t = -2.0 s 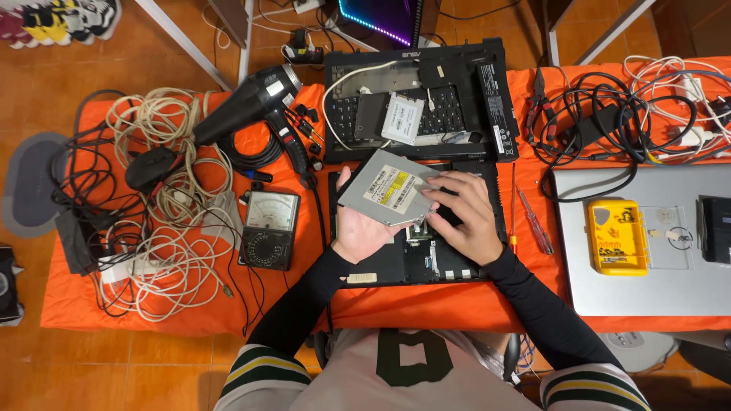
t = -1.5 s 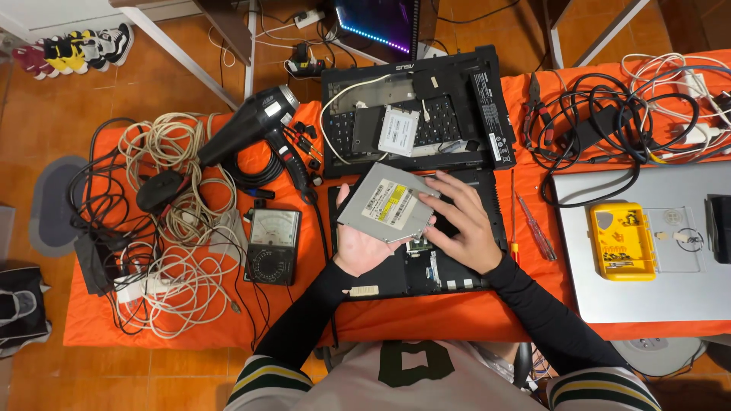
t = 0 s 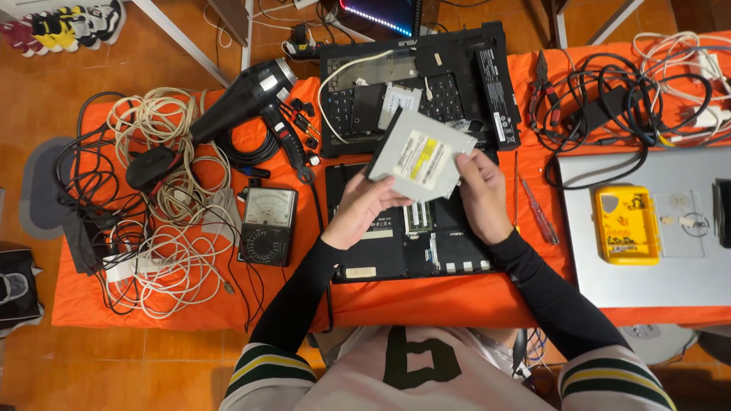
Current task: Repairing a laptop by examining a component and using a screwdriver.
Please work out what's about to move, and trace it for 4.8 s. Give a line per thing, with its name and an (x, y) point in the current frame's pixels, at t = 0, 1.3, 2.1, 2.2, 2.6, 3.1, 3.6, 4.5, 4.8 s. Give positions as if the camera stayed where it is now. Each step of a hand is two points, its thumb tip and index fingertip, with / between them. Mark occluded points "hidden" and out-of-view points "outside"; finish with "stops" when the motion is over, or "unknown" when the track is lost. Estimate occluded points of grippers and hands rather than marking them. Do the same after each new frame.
left hand: (386, 176)/(402, 165) (393, 178)/(390, 146) (394, 184)/(398, 162) (394, 184)/(400, 163) (405, 197)/(408, 171) stops
right hand: (463, 158)/(451, 153) (456, 166)/(448, 154) (457, 164)/(449, 151) (451, 169)/(447, 151) (443, 174)/(442, 155) stops

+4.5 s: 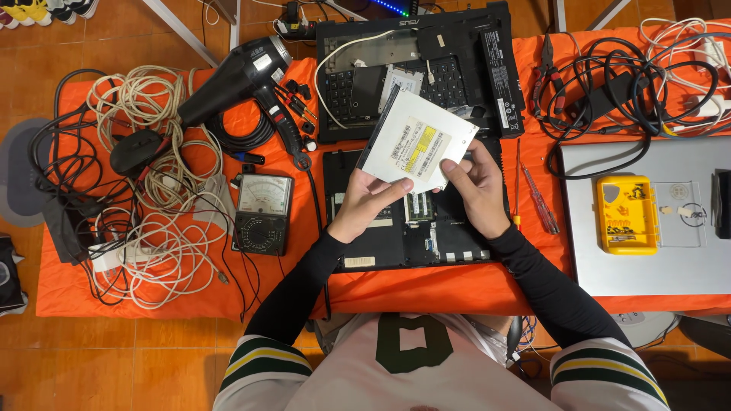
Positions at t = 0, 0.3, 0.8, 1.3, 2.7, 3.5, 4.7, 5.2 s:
silver optical drive with yellow label: (418, 142) (418, 141) (418, 141) (418, 143) (404, 154) (408, 145) stops
left hand: (408, 186)/(409, 157) (408, 185)/(410, 158) (409, 185)/(411, 158) (410, 188)/(412, 165) (376, 182)/(393, 156) (382, 165)/(398, 171) (395, 178)/(403, 157) (396, 179)/(404, 159)
right hand: (448, 164)/(447, 145) (448, 164)/(446, 144) (448, 165)/(447, 144) (449, 164)/(448, 144) (459, 161)/(440, 151) (427, 185)/(420, 169) (434, 180)/(424, 163) (434, 180)/(425, 163)

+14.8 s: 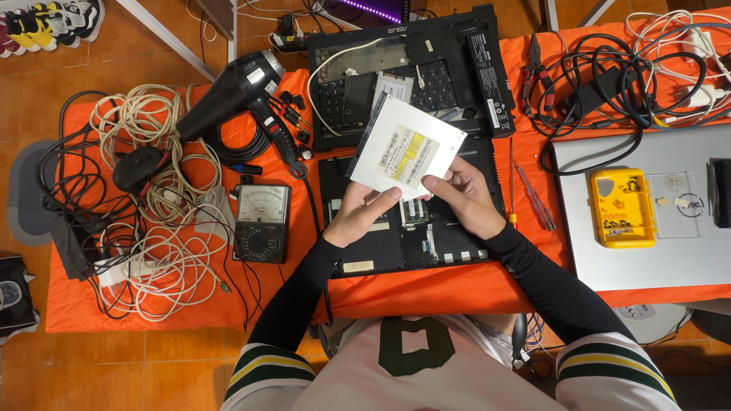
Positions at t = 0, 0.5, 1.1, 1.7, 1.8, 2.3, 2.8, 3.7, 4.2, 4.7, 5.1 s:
silver optical drive with yellow label: (405, 150) (406, 151) (405, 151) (406, 151) (406, 151) (406, 151) (407, 151) (391, 178) (387, 181) (377, 178) (394, 178)
left hand: (397, 195)/(404, 170) (396, 205)/(400, 167) (396, 205)/(400, 167) (395, 205)/(399, 166) (395, 204)/(400, 166) (395, 203)/(400, 167) (395, 203)/(400, 168) (393, 231)/(399, 196) (391, 231)/(379, 154) (383, 223)/(369, 135) (402, 227)/(382, 144)
right hand: (430, 182)/(421, 164) (437, 180)/(421, 165) (436, 180)/(420, 165) (436, 181)/(419, 164) (436, 181)/(420, 164) (435, 181)/(421, 164) (435, 182)/(421, 166) (430, 197)/(409, 194) (426, 201)/(406, 199) (420, 199)/(411, 164) (411, 234)/(405, 159)

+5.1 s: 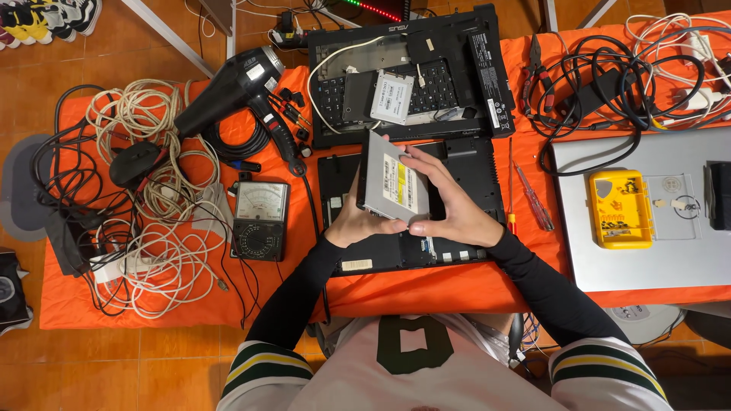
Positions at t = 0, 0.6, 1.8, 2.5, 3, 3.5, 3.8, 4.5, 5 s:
silver optical drive with yellow label: (393, 178) (401, 181) (402, 191) (400, 191) (400, 191) (400, 192) (401, 192) (409, 188) (392, 166)
left hand: (401, 227)/(382, 144) (417, 228)/(386, 142) (362, 200)/(408, 197) (360, 197)/(407, 193) (361, 195)/(406, 191) (361, 193)/(407, 187) (367, 195)/(415, 187) (400, 254)/(394, 158) (386, 186)/(394, 130)
right hand: (410, 234)/(404, 160) (407, 236)/(405, 162) (404, 243)/(410, 168) (402, 244)/(407, 168) (402, 243)/(408, 169) (402, 242)/(409, 168) (402, 239)/(410, 169) (411, 242)/(417, 158) (456, 208)/(475, 161)

